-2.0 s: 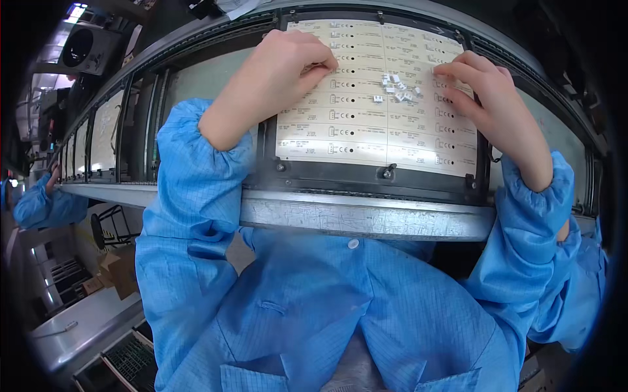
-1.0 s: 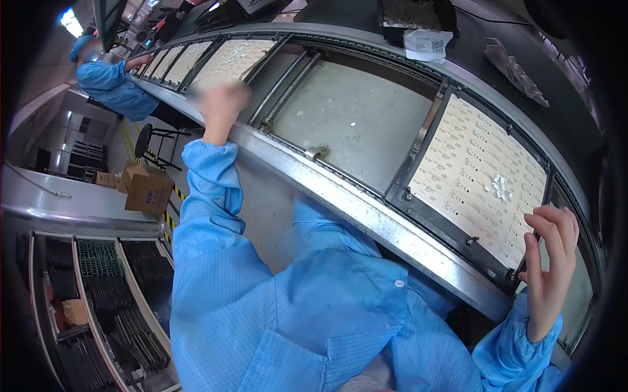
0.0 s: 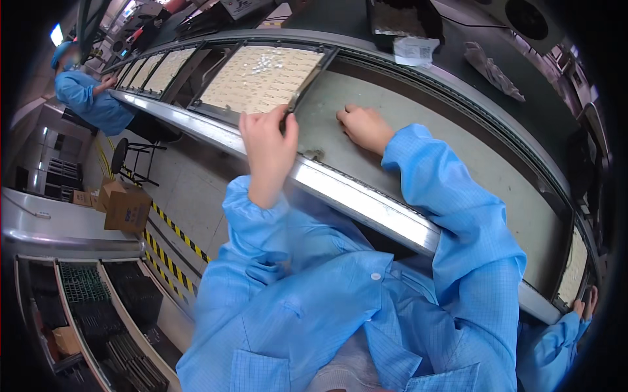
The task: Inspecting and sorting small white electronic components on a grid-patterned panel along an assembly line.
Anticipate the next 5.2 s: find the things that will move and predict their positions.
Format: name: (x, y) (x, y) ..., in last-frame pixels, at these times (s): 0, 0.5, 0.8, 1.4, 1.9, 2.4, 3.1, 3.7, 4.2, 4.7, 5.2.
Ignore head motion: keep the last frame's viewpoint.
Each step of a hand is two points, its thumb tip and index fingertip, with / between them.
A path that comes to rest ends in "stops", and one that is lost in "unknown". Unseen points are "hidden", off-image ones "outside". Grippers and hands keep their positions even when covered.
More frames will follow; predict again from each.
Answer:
cream circuit panel in black carrier frame: (260, 80) (256, 82) (268, 89) (295, 79) stops
small white electronic component: hidden hidden hidden (306, 45) (319, 33) (327, 36) (326, 38) (327, 40) hidden hidden hidden
left hand: (292, 115)/(287, 106) (295, 118)/(293, 112) (322, 149)/(323, 126) (271, 36)/(280, 33) (292, 28)/(296, 27) (286, 27)/(296, 26) (288, 26)/(297, 27) (287, 25)/(293, 21) (290, 34)/(296, 34) (288, 35)/(292, 36) (289, 39)/(291, 37)
right hand: (346, 124)/(346, 121) (388, 130)/(390, 125) (402, 88)/(401, 86) (330, 43)/(331, 44) (343, 37)/(346, 35) (352, 42)/(355, 40) (350, 42)/(355, 41) (354, 45)/(357, 43) (336, 35)/(339, 33) (335, 40)/(339, 37) (340, 48)/(340, 43)

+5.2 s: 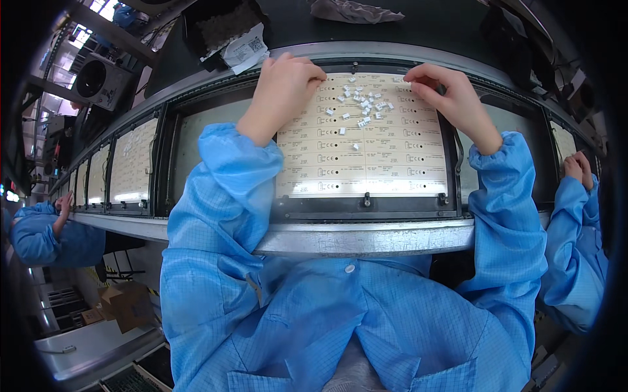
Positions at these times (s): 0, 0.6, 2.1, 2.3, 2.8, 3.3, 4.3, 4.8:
left hand: (319, 82)/(317, 79) (330, 95)/(322, 91) (315, 84)/(314, 82) (315, 84)/(314, 83) (319, 85)/(316, 84) (337, 98)/(347, 86) (325, 98)/(333, 91) (312, 93)/(313, 90)
right hand: (415, 87)/(407, 79) (413, 83)/(409, 77) (398, 105)/(398, 95) (403, 96)/(405, 88) (403, 90)/(406, 83) (418, 94)/(412, 86) (415, 98)/(412, 92) (412, 96)/(409, 89)

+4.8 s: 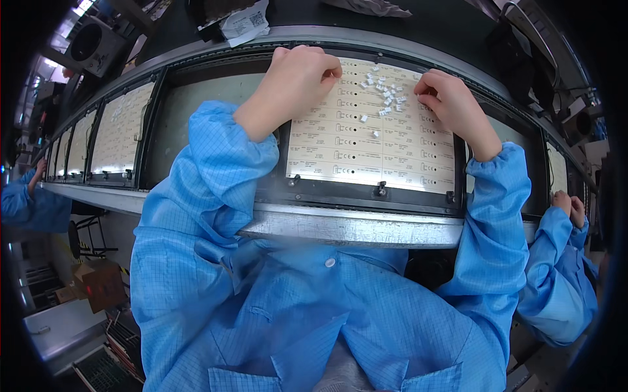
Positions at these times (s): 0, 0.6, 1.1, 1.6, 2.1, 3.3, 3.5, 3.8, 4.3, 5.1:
left hand: (330, 76)/(331, 73) (332, 77)/(336, 76) (343, 83)/(345, 76) (353, 78)/(355, 76) (341, 70)/(339, 67) (336, 76)/(344, 75) (341, 83)/(350, 80) (343, 84)/(347, 85) (358, 95)/(364, 90) (364, 91)/(373, 88)
right hand: (422, 95)/(421, 88) (407, 100)/(408, 94) (435, 97)/(429, 91) (437, 107)/(430, 98) (429, 109)/(424, 102) (413, 104)/(409, 99) (411, 103)/(407, 97) (433, 91)/(425, 84) (450, 97)/(445, 87) (444, 115)/(443, 108)

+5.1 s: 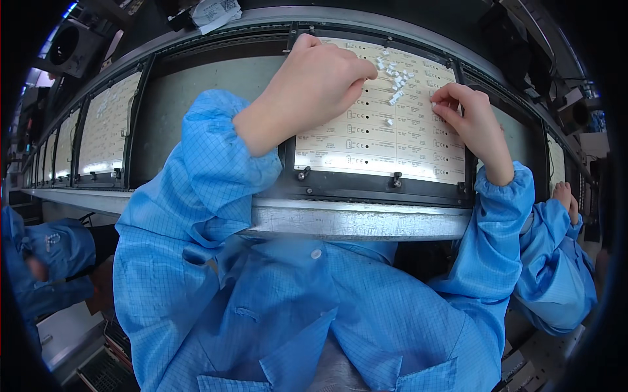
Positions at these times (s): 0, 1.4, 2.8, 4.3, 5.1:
left hand: (359, 81)/(368, 78) (343, 90)/(352, 87) (368, 52)/(378, 61) (344, 108)/(347, 104) (366, 107)/(370, 97)
right hand: (438, 107)/(437, 100) (412, 92)/(409, 84) (442, 120)/(440, 111) (426, 101)/(421, 89) (439, 135)/(437, 127)

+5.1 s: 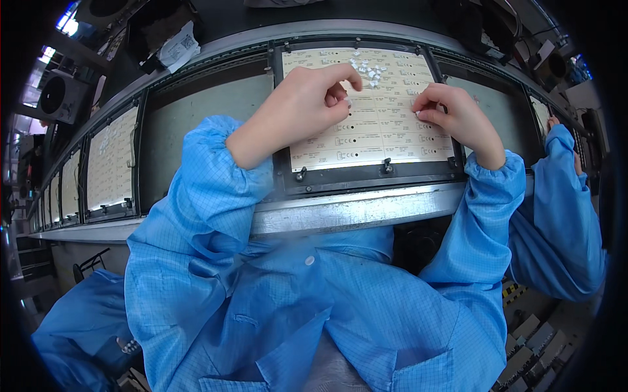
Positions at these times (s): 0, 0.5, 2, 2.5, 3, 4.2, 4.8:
left hand: (346, 103)/(349, 94) (337, 93)/(340, 88) (333, 118)/(336, 116) (350, 108)/(358, 104) (375, 93)/(382, 90) (331, 108)/(333, 102) (339, 129)/(338, 127)
right hand: (421, 117)/(418, 110) (423, 113)/(420, 106) (389, 90)/(389, 81) (413, 87)/(407, 77) (434, 128)/(426, 119) (425, 121)/(425, 114) (383, 76)/(381, 66)

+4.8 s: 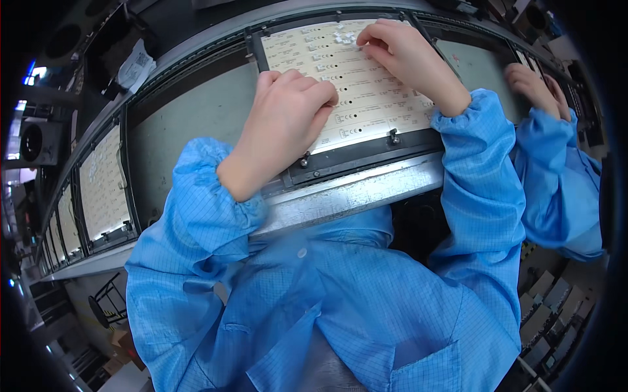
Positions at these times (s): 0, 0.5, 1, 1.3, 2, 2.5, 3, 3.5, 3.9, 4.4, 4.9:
cream circuit panel in black carrier frame: (103, 184) (103, 184) (103, 184) (103, 184) (103, 184) (108, 186) (148, 160) stops
left hand: (330, 107)/(329, 106) (300, 114)/(298, 91) (85, 217)/(75, 221) (77, 212)/(65, 220) (75, 202)/(69, 189) (76, 191)/(79, 208) (76, 178)/(77, 174) (95, 175)/(88, 182) (89, 203)/(88, 203) (85, 210)/(83, 208) (75, 227)/(72, 229)
right hand: (367, 46)/(363, 36) (374, 49)/(366, 38) (337, 69)/(329, 66) (353, 67)/(345, 64) (346, 78)/(339, 74) (360, 67)/(352, 64) (356, 63)/(349, 59) (366, 64)/(362, 60) (364, 63)/(357, 59) stops

